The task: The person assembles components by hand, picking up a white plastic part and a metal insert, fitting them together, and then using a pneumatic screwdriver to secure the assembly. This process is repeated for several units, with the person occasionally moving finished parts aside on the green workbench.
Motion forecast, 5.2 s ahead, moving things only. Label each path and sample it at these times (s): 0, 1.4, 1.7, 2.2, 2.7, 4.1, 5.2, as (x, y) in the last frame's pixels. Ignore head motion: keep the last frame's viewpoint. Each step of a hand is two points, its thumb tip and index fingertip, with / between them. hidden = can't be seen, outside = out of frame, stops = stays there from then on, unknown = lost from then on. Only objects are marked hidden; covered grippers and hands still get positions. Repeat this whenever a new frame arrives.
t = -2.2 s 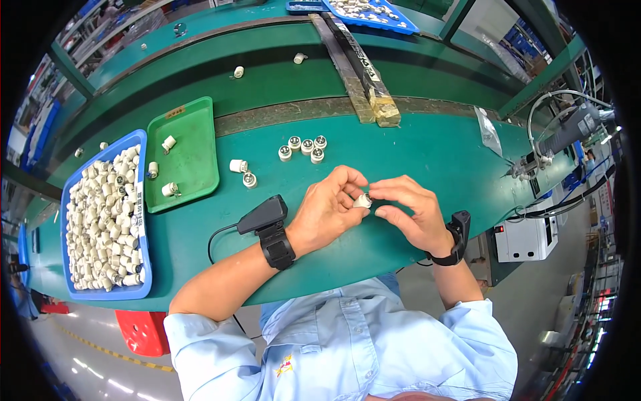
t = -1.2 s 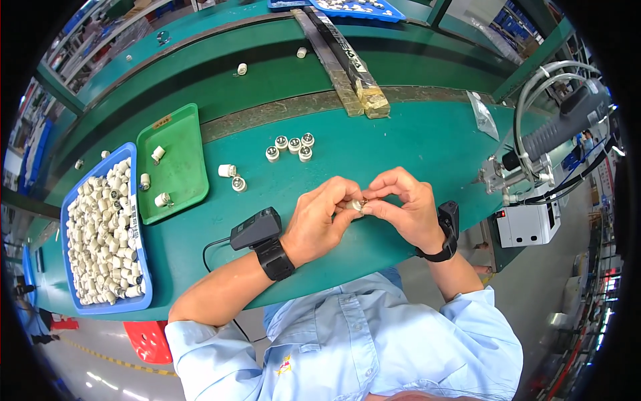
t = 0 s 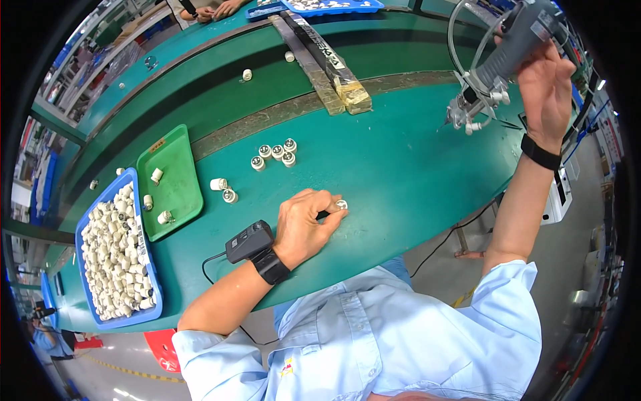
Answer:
gray pneumatic screwdriver: (509, 56) (406, 109) (391, 113) (459, 87) (412, 104) (527, 74) (526, 119)
white plastic socket with metal insert: (340, 206) (345, 203) (346, 203) (341, 204) (341, 204) (283, 161) (281, 169)
left hand: (339, 213)/(334, 213) (346, 212)/(337, 211) (348, 212)/(338, 211) (346, 210)/(334, 189) (349, 210)/(335, 188) (292, 177)/(294, 159) (285, 68)/(278, 61)
right hand: (572, 66)/(525, 22) (400, 68)/(407, 16) (388, 83)/(391, 20) (459, 15)/outside (391, 67)/(408, 8) (530, 54)/(515, 14) (530, 115)/(533, 94)

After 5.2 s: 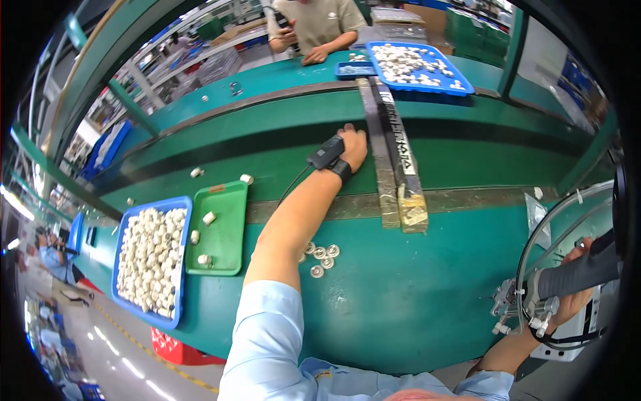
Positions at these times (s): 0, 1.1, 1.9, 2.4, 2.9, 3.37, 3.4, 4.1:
gray pneumatic screwdriver: (573, 276) (581, 260) (586, 269) (591, 285) stops
white plastic socket with metal insert: (196, 172) hidden (225, 179) (282, 249) (348, 323) (353, 331) (353, 331) (351, 336)
left hand: (362, 145)/(357, 135) (266, 163)/(255, 159) (227, 185)/(214, 179) (282, 265)/(278, 232) (345, 330)/(356, 317) (357, 335)/(364, 319) (357, 335)/(363, 320) (354, 343)/(352, 330)
right hand: (578, 271)/(592, 242) (576, 257)/(580, 238) (588, 292)/(593, 277) (417, 388)/(432, 386) (361, 344)/(364, 335) (365, 336)/(365, 328) (364, 336)/(364, 328) (369, 339)/(371, 330)

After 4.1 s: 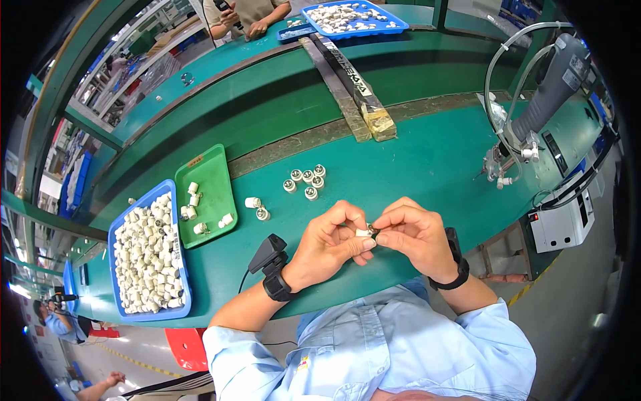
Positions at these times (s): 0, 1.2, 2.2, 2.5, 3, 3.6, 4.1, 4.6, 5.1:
gray pneumatic screwdriver: (546, 100) (546, 100) (546, 100) (543, 94) (509, 132) (449, 146) (433, 154) (473, 141) (434, 148)
white plastic socket with metal insert: (365, 232) (371, 243) (390, 218) stops
left hand: (370, 241)/(363, 228) (379, 252)/(370, 234) (390, 230)/(385, 223) (383, 228)/(378, 224) (388, 225)/(382, 225) (389, 224)/(382, 225) (389, 222)/(381, 225) (390, 224)/(380, 202) (392, 223)/(380, 204)
right hand: (382, 231)/(380, 222) (387, 243)/(382, 240) (531, 204)/(551, 190) (573, 85)/(574, 68) (527, 95)/(495, 57) (454, 103)/(471, 43) (436, 121)/(455, 47) (495, 80)/(499, 30) (443, 100)/(467, 41)

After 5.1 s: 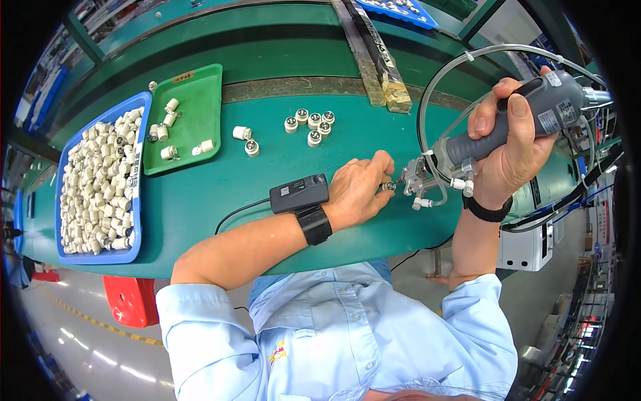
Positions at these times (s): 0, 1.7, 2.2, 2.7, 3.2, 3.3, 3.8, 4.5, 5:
gray pneumatic screwdriver: (501, 128) (547, 144) (546, 153) (544, 146) (544, 141) (545, 142) (563, 137) stops
white plastic socket with metal insert: (152, 85) (152, 85) (152, 85) (152, 85) (261, 91) (286, 96) (395, 129) (429, 191) (429, 192)
left hand: (388, 194)/(384, 171) (334, 122)/(328, 110) (205, 94)/(200, 85) (166, 70)/(148, 76) (223, 67)/(212, 64) (230, 63)/(223, 58) (361, 149)/(366, 129) (387, 203)/(392, 183) (394, 207)/(394, 191)
right hand: (518, 96)/(539, 68) (553, 122)/(566, 101) (558, 132)/(568, 113) (552, 125)/(563, 107) (549, 130)/(557, 113) (549, 130)/(558, 114) (541, 217)/(564, 211) (402, 204)/(405, 196) (405, 194)/(400, 190)

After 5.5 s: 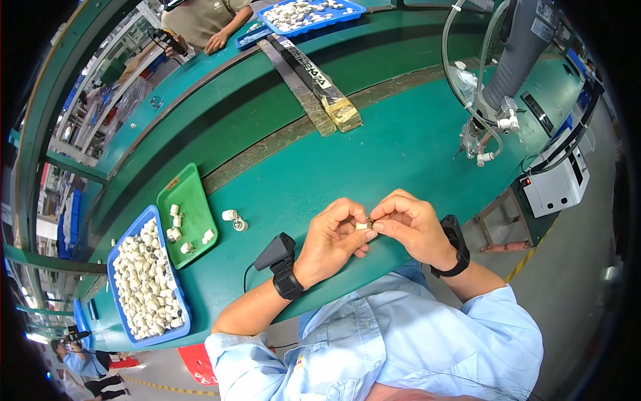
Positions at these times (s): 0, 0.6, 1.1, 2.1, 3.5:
gray pneumatic screwdriver: (516, 62) (516, 62) (516, 62) (516, 62) (495, 72)
white plastic socket with metal insert: (364, 226) (370, 235) (366, 234) (375, 245) (358, 225)
left hand: (372, 233)/(363, 222) (379, 242)/(372, 229) (380, 240)/(370, 228) (385, 253)/(377, 233) (371, 227)/(361, 228)
right hand: (378, 223)/(375, 216) (389, 233)/(384, 226) (388, 232)/(383, 227) (393, 245)/(388, 242) (513, 34)/outside

